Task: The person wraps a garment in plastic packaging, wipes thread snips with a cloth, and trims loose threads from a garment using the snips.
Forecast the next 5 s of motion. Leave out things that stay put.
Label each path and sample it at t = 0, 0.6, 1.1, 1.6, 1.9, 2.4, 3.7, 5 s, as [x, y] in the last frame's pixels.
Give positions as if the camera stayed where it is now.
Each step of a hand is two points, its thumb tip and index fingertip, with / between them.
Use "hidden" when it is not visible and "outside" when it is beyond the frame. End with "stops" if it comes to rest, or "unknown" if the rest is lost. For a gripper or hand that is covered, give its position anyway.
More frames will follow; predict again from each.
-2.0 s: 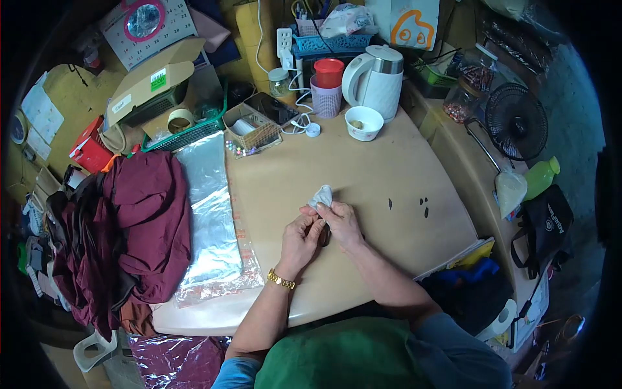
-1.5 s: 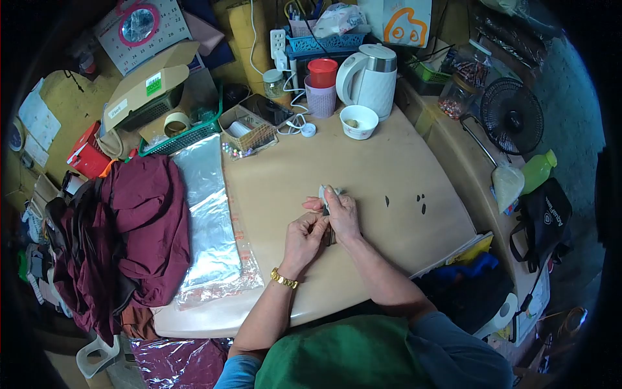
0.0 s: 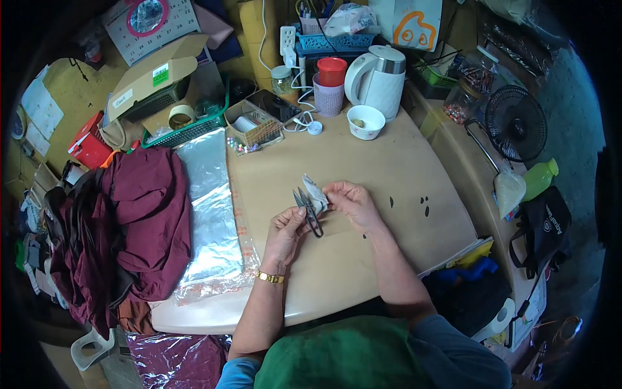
small white cloth: [316, 195] [324, 193] [325, 180] [314, 139] stops
black thread snips: [309, 212] [301, 211] [316, 214] [311, 205] [351, 198] [336, 202] [356, 250] [453, 165]
maroon garment with dark lining: [151, 216] [151, 216] [151, 216] [151, 216] [151, 216] [153, 208] [319, 246] [348, 215]
left hand: [302, 208]/[311, 212] [293, 205]/[300, 211] [312, 212]/[312, 219] [310, 210]/[312, 216] [234, 213]/[224, 204] [153, 215]/[149, 208] [316, 309]/[313, 294] [277, 249]/[273, 235]
right hand: [328, 197]/[327, 193] [342, 185]/[339, 187] [324, 173]/[324, 173] [305, 229]/[302, 213] [336, 196]/[341, 198] [326, 206]/[323, 192] [346, 254]/[353, 247] [435, 152]/[420, 150]

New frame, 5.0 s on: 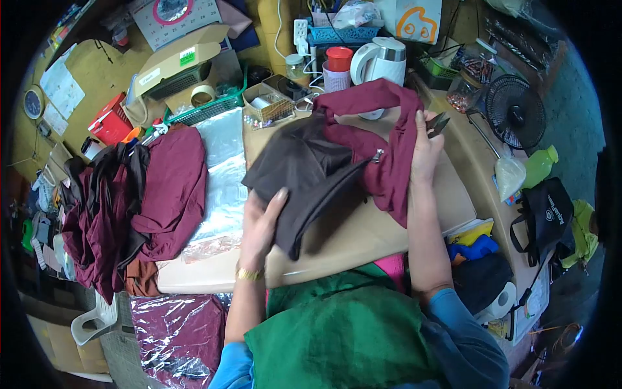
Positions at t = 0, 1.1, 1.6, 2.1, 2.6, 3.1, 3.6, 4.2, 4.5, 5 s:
black thread snips: [437, 124] hidden [294, 195] [313, 196] [312, 208] [301, 201] [277, 213] [309, 192] [309, 201] [304, 210]
maroon garment with dark lining: [345, 160] [335, 214] [325, 216] [331, 220] [339, 216] stops
left hand: [283, 186]/[281, 180] [272, 176]/[260, 163] [264, 220]/[252, 200] [210, 214]/[219, 216] [274, 217]/[278, 213] [254, 212]/[268, 217] [260, 211]/[276, 214] [266, 214]/[252, 196] [235, 201]/[242, 206] [266, 212]/[271, 212]
right hand: [419, 113]/[408, 112] [282, 165]/[270, 141] [273, 207]/[283, 203] [292, 206]/[302, 207] [292, 218]/[303, 219] [294, 206]/[298, 193] [290, 220]/[286, 211] [286, 203]/[302, 205] [286, 205]/[299, 206] [290, 215]/[297, 207]

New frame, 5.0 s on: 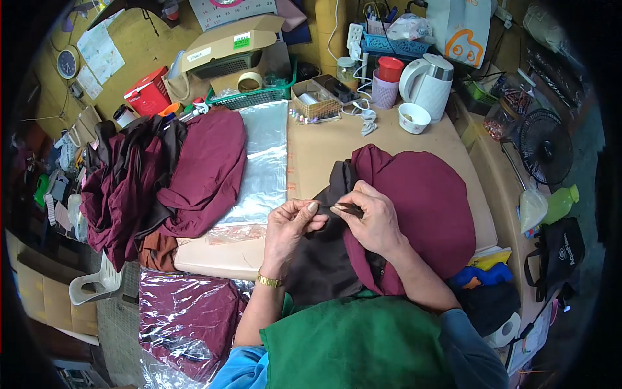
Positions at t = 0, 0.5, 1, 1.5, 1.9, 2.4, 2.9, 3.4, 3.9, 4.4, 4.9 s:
black thread snips: [350, 209] [329, 205] [331, 205] [324, 205] [353, 194] [393, 115] [340, 156] [378, 216] [339, 218] stops
maroon garment with dark lining: [379, 222] [383, 222] [383, 222] [383, 223] [383, 222] [377, 218] [371, 201] [379, 185] stops
left hand: [310, 205]/[314, 206] [301, 201]/[306, 203] [306, 201]/[310, 207] [313, 201]/[313, 208] [314, 207]/[315, 211] [296, 219]/[293, 227] [284, 235]/[284, 249] [232, 235]/[232, 233] [307, 250]/[303, 256] [315, 245]/[312, 245] [311, 236]/[307, 238]
right hand: [335, 212]/[343, 205] [335, 215]/[335, 197] [336, 214]/[339, 197] [337, 210]/[337, 204] [333, 199]/[342, 173] [375, 113]/[373, 117] [331, 161]/[337, 136] [374, 222]/[369, 212] [333, 219]/[335, 212] [332, 217]/[336, 213] [326, 217]/[333, 208]

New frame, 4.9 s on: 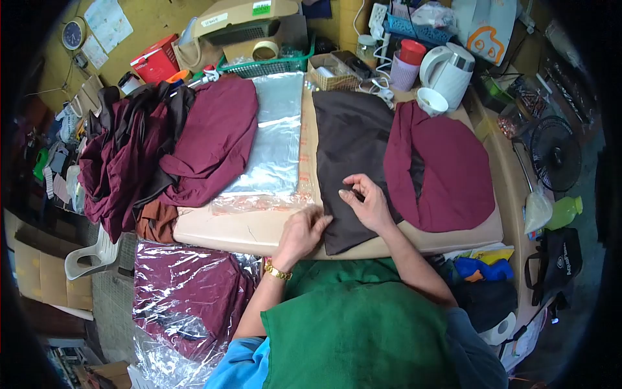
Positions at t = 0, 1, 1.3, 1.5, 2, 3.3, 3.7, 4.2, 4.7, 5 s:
black thread snips: [356, 194] [315, 218] [317, 214] [337, 194] [330, 169] [349, 219] [346, 217] [337, 226] [340, 223] [343, 220]
maroon garment with dark lining: [397, 167] [388, 172] [383, 172] [383, 172] [382, 167] [385, 163] [385, 162] [382, 164] stops
left hand: [324, 210]/[319, 212] [306, 221]/[304, 225] [293, 217]/[294, 227] [280, 208]/[281, 216] [307, 238]/[306, 246] [312, 226]/[317, 229] [266, 214]/[276, 213] [281, 217]/[284, 226] [296, 218]/[301, 217] [314, 219]/[316, 218]
right hand: [341, 191]/[349, 183] [321, 222]/[320, 212] [322, 220]/[323, 207] [322, 206]/[332, 186] [325, 170]/[332, 160] [336, 220]/[340, 208] [330, 216]/[337, 214] [328, 222]/[331, 218] [331, 222]/[334, 221] [327, 219]/[328, 212]

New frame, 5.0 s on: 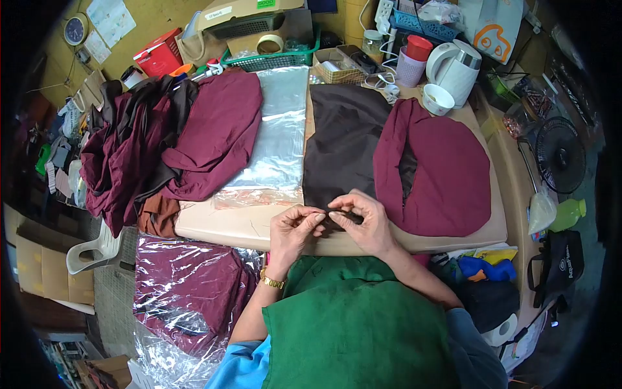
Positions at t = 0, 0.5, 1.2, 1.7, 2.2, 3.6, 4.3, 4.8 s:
black thread snips: [348, 216] [343, 211] [346, 213] hidden hidden [378, 102] [350, 110] [350, 110]
maroon garment with dark lining: [389, 163] [392, 163] [393, 162] [404, 159] [399, 164] [354, 186] [345, 188] [357, 191]
left hand: [318, 214]/[320, 213] [331, 216]/[329, 212] [326, 217]/[326, 216] [325, 196]/[310, 164] [287, 194]/[281, 180] [265, 224]/[259, 206] [334, 247]/[306, 192] [294, 228]/[277, 195]
right hand: [332, 214]/[333, 207] [336, 209]/[339, 206] [336, 218]/[340, 209] [402, 143]/[394, 142] [320, 265]/[315, 246] [373, 114]/[376, 109] [366, 231]/[354, 217] [392, 226]/[371, 205]

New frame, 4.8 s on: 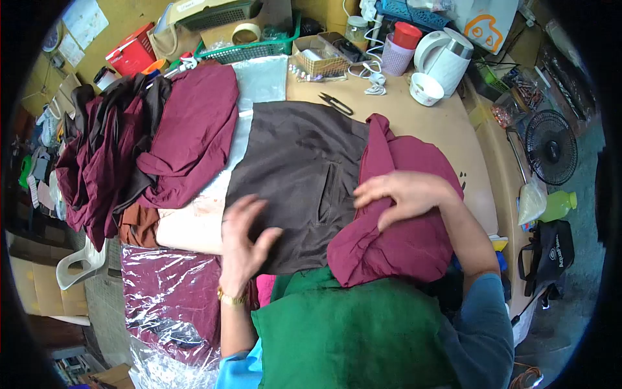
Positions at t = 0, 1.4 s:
maroon garment with dark lining: [345, 194] [269, 102]
left hand: [279, 235]/[259, 202] [168, 231]/[165, 215]
right hand: [383, 230]/[361, 208] [454, 128]/[457, 97]

